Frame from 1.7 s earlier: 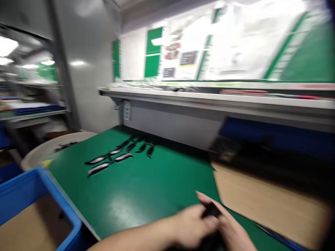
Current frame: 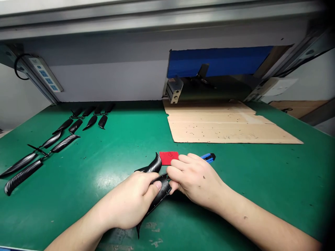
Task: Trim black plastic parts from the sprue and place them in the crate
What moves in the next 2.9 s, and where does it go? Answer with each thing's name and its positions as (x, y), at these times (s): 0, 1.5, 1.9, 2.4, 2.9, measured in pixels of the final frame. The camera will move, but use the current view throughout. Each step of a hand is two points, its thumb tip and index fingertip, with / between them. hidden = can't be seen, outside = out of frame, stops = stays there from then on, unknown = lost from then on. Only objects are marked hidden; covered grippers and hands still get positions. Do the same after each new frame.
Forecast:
bunch of black plastic parts: (156, 188) (155, 178) (157, 179) (158, 179) (153, 174)
left hand: (164, 180)/(167, 194) (158, 164)/(164, 163) (160, 166)/(165, 165) (161, 167)/(166, 169) (157, 163)/(157, 152)
right hand: (167, 176)/(179, 180) (164, 173)/(174, 170) (165, 174)/(175, 173) (174, 176)/(181, 182) (178, 164)/(184, 163)

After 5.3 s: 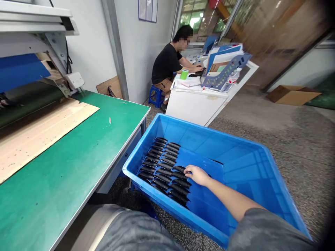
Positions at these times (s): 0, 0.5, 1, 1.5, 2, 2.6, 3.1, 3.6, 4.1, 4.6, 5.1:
blue utility knife: hidden (184, 157) outside outside outside hidden hidden hidden outside outside hidden
right hand: (184, 174)/(185, 173) (176, 157)/(181, 159) outside outside outside outside outside outside outside outside outside

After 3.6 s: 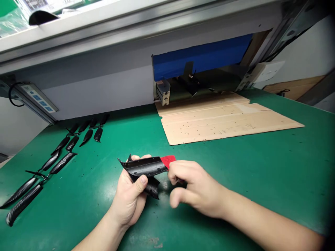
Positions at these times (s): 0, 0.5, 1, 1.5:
right hand: (170, 199)/(179, 186) (160, 182)/(166, 175) (158, 180)/(166, 177) (158, 190)/(175, 191)

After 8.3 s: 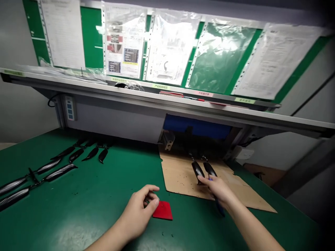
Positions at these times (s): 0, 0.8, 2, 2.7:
blue utility knife: (216, 197) (192, 200) stops
red rectangular pad: (163, 210) (163, 210) (163, 204) (170, 205)
bunch of black plastic parts: (202, 167) (134, 199) (141, 219) (145, 219)
left hand: (158, 196)/(159, 190) (144, 184)/(153, 181) (149, 204)/(144, 235) (153, 207)/(149, 227)
right hand: (195, 175)/(201, 186) (164, 215)/(161, 199) (162, 216)/(155, 202) (172, 210)/(163, 195)

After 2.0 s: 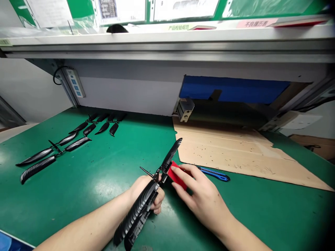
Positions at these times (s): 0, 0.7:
red rectangular pad: (178, 176) (186, 178)
left hand: (162, 176)/(156, 203) (165, 179)/(161, 196)
right hand: (176, 187)/(168, 174) (189, 183)/(177, 168)

